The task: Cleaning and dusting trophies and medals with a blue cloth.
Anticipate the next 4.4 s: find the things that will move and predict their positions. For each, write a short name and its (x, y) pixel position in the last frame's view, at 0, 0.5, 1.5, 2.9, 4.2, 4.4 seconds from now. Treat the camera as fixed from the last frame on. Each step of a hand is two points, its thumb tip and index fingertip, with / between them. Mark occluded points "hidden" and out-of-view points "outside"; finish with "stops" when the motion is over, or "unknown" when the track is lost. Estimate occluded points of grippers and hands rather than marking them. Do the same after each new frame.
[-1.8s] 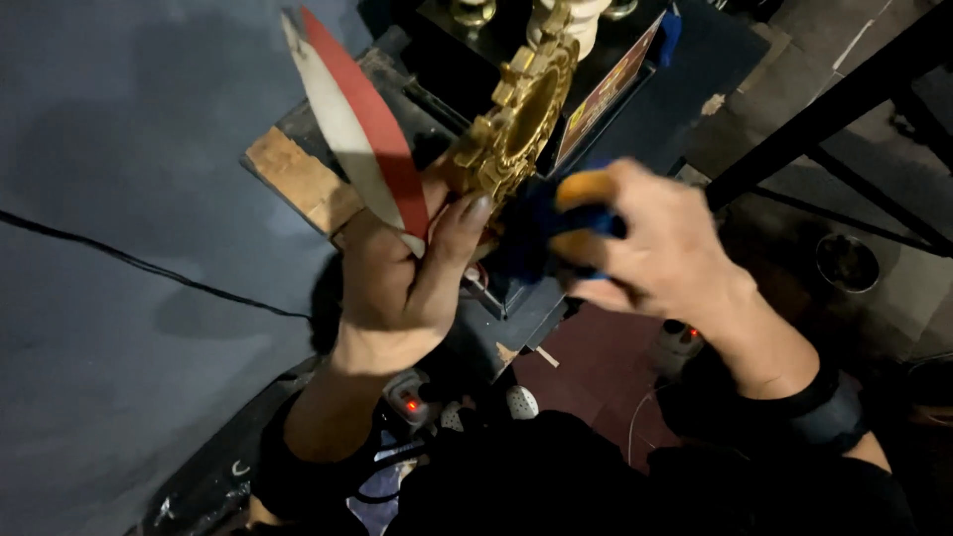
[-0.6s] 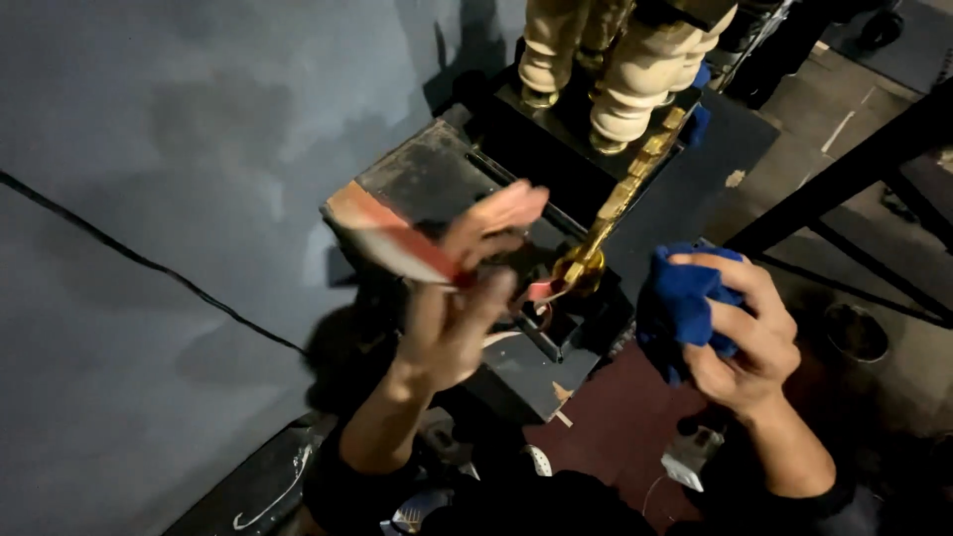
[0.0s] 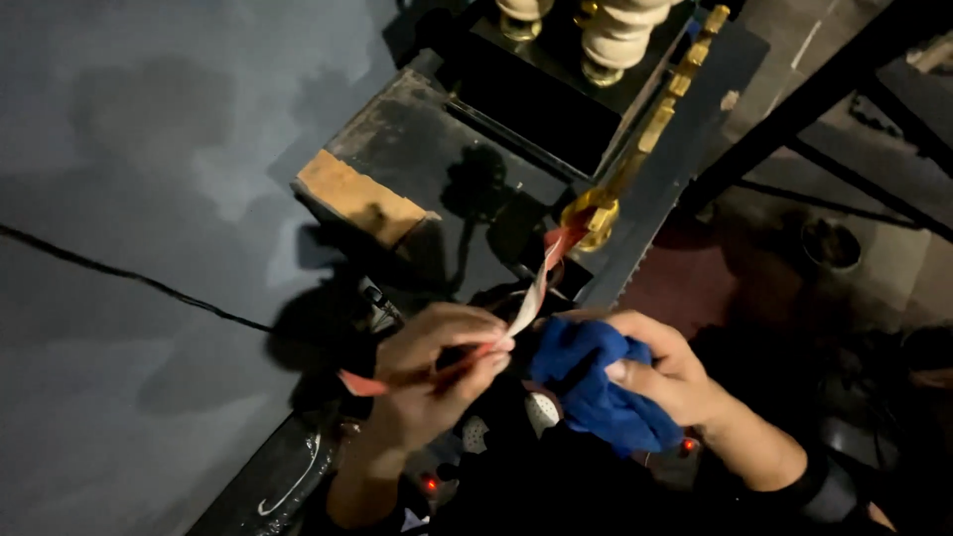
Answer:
blue cloth: (599, 380) (610, 353) (594, 398) (610, 295) (592, 351) (590, 364)
red and white ribbon: (499, 339) (502, 336) (495, 382) (508, 355) (567, 278) (565, 279)
left hand: (496, 353)/(492, 329) (496, 357)/(472, 349) (446, 386)/(454, 351) (569, 254)/(569, 237) (565, 221)/(560, 220) (565, 215)/(559, 216)
right hand: (615, 364)/(592, 339) (641, 329)/(611, 326) (613, 382)/(567, 354) (589, 276)/(588, 249) (564, 343)/(574, 324) (560, 358)/(572, 348)

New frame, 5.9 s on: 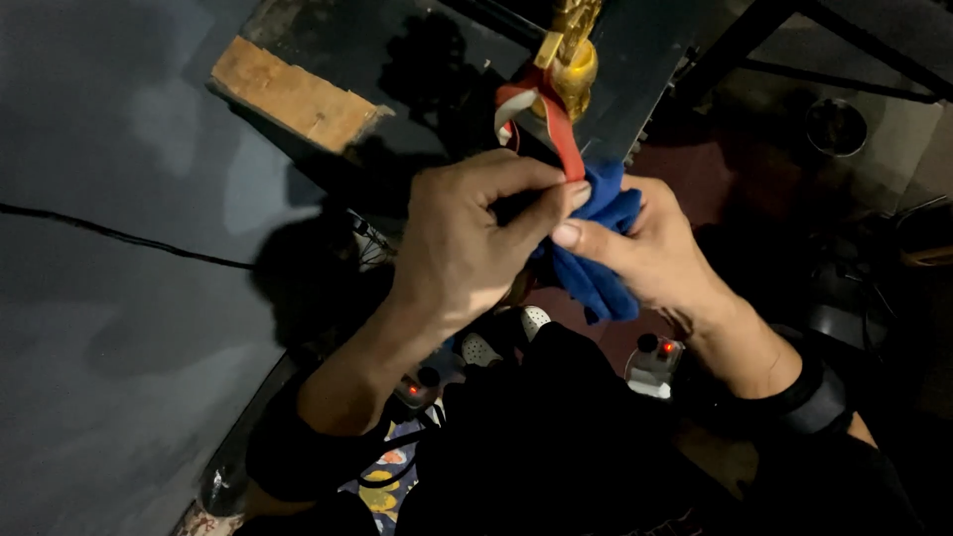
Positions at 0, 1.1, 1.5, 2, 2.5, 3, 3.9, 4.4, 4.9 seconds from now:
blue cloth: (599, 241) (577, 334) (644, 321) (666, 292) (585, 276) (613, 261) (592, 200) (596, 210) (583, 218)
red and white ribbon: (566, 156) (541, 213) (519, 190) (525, 191) (513, 194) (520, 187) (521, 186) (525, 183) (531, 145)
left hand: (578, 196)/(571, 188) (535, 167)/(533, 162) (514, 165)/(514, 163) (489, 161)/(518, 152) (486, 168)/(521, 175) (521, 198)/(540, 177) (508, 198)/(504, 167) (518, 198)/(521, 185) (521, 200)/(513, 180)
right hand: (564, 233)/(560, 222) (548, 351)/(539, 333) (649, 333)/(614, 324) (717, 267)/(624, 266) (586, 274)/(550, 232) (604, 255)/(585, 233) (599, 187)/(583, 128) (592, 190)/(588, 142) (573, 198)/(570, 173)

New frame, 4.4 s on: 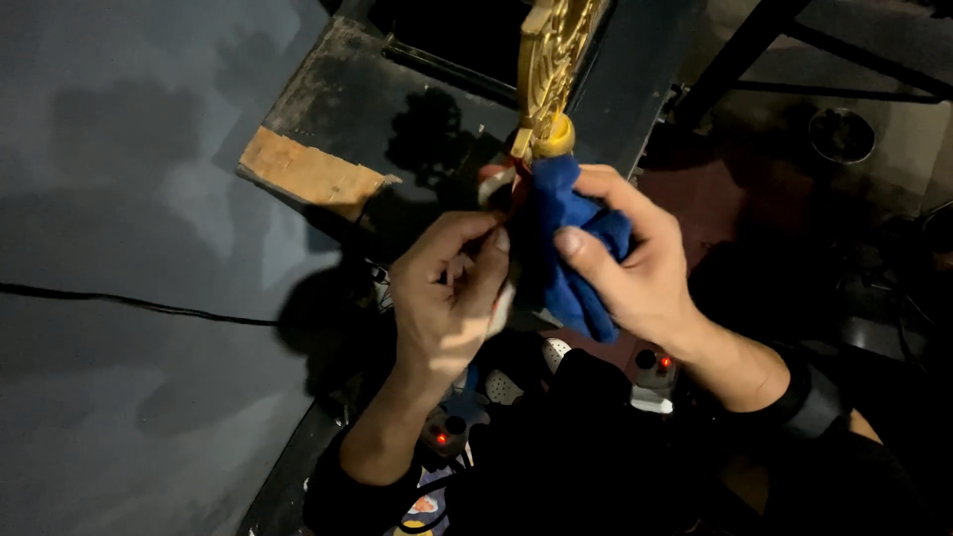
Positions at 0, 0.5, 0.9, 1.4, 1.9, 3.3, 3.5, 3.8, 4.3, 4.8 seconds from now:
blue cloth: (573, 246) (561, 254) (568, 259) (560, 299) (568, 327) (562, 228) (559, 230) (573, 220) (557, 243) (585, 220)
red and white ribbon: (506, 223) (507, 191) (515, 179) (516, 217) (510, 232) (498, 181) (513, 210) (512, 229) (508, 200) (511, 215)
left hand: (500, 238)/(504, 225) (501, 242)/(493, 223) (532, 196)/(521, 195) (513, 189)/(513, 182) (531, 228)/(507, 205) (506, 235)/(506, 220) (504, 236)/(509, 217) (497, 235)/(501, 218) (501, 241)/(503, 225) (495, 245)/(499, 229)
right hand: (567, 228)/(561, 183) (549, 237)/(546, 213) (550, 247)/(548, 223) (540, 291)/(542, 273) (547, 323)/(549, 309) (532, 220)/(528, 192) (534, 199)/(522, 188) (572, 173)/(542, 158) (527, 228)/(516, 208) (606, 172)/(571, 189)

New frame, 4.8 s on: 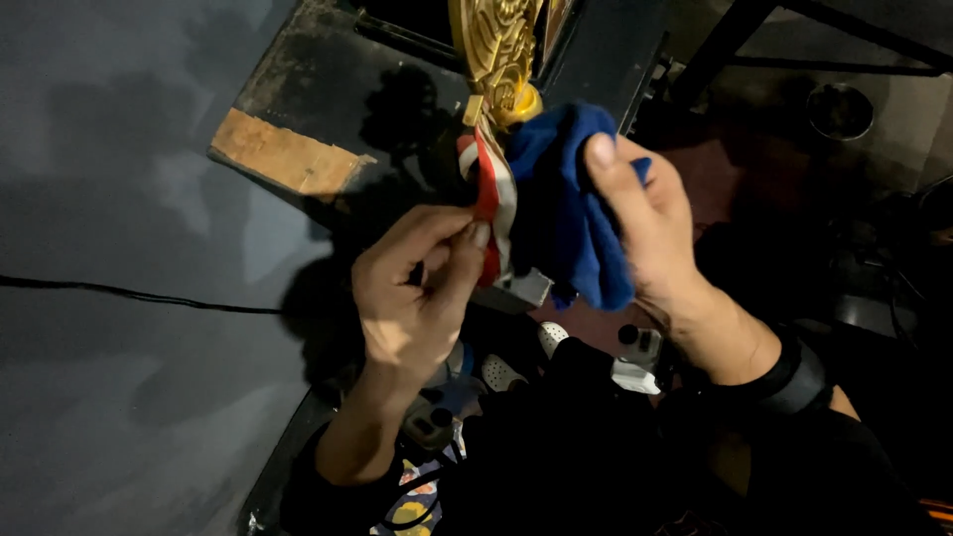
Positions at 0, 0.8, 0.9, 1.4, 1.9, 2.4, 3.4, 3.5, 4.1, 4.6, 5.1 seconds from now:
blue cloth: (573, 205) (550, 224) (551, 228) (543, 273) (568, 319) (600, 291) (615, 289) (611, 288) (549, 311) (516, 303) (534, 304)
red and white ribbon: (493, 201) (495, 159) (493, 159) (493, 215) (504, 253) (486, 227) (491, 234) (491, 235) (475, 214) (453, 210) (440, 213)
left hand: (477, 233)/(481, 215) (509, 174)/(498, 166) (504, 172)/(494, 164) (492, 169)/(487, 158) (499, 180)/(484, 162) (508, 247)/(503, 247) (510, 237)/(512, 232) (505, 236)/(507, 231) (504, 234)/(496, 233) (472, 230)/(470, 233) (464, 224)/(466, 231)
right hand: (594, 155)/(559, 172) (517, 213)/(512, 185) (515, 218)/(512, 194) (513, 266)/(519, 244) (535, 321)/(539, 310) (603, 253)/(585, 275) (659, 235)/(591, 251) (663, 235)/(589, 240) (561, 316)/(510, 267) (493, 305)/(486, 281) (512, 312)/(511, 294)

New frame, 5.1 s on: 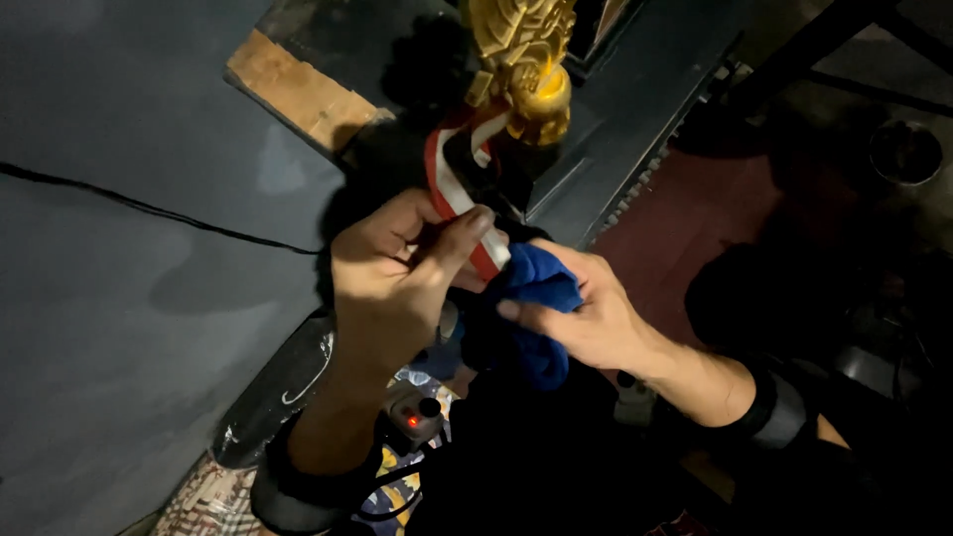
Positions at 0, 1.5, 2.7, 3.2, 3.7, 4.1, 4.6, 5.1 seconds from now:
blue cloth: (533, 310) (617, 322) (587, 178) (563, 179) (658, 188) (611, 187) (583, 229) (604, 225)
small gold trophy: (532, 82) (532, 82) (488, 117) (538, 113) (414, 100) (383, 128) (411, 178) (425, 170)
red and white ribbon: (454, 201) (384, 153) (419, 151) (451, 141) (382, 169) (342, 189) (307, 245) (310, 183)
left hand: (474, 216)/(475, 224) (316, 197)/(286, 185) (469, 193)/(399, 120) (500, 186)/(447, 114) (417, 218)/(369, 135) (386, 242)/(310, 165) (494, 217)/(362, 175) (461, 255)/(368, 170)
right hand: (509, 314)/(512, 295) (612, 299)/(609, 279) (587, 208)/(587, 172) (562, 225)/(556, 199) (672, 184)/(671, 156) (628, 194)/(611, 187) (604, 214)/(574, 191) (632, 221)/(612, 205)

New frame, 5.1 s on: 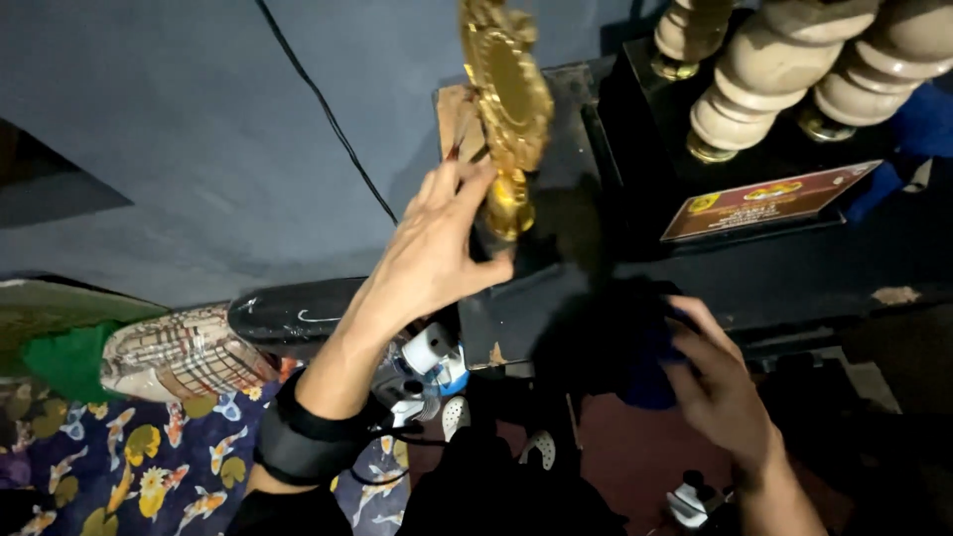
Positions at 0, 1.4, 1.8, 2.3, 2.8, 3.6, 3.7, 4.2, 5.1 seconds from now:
blue cloth: (643, 350) (659, 360) (657, 359) (665, 357) (666, 311) (437, 145) (426, 146) (463, 155) (493, 187)
small gold trophy: (508, 149) (476, 105) (467, 108) (494, 122) (450, 110) (426, 51) (426, 52) (442, 39) (434, 83)
red and white ribbon: (454, 146) (518, 94) (518, 109) (553, 137) (527, 138) hidden hidden hidden hidden
left hand: (511, 265)/(493, 170) (494, 205)/(461, 125) (475, 210)/(470, 129) (485, 228)/(486, 150) (418, 181)/(413, 108) (379, 102)/(411, 80) (383, 109)/(410, 95) (400, 128)/(422, 96) (418, 129)/(437, 92)
right hand: (669, 365)/(659, 337) (677, 355)/(660, 321) (682, 354)/(666, 321) (678, 350)/(672, 326) (678, 341)/(665, 289) (447, 194)/(445, 118) (458, 190)/(433, 118) (478, 200)/(476, 141) (503, 212)/(519, 153)

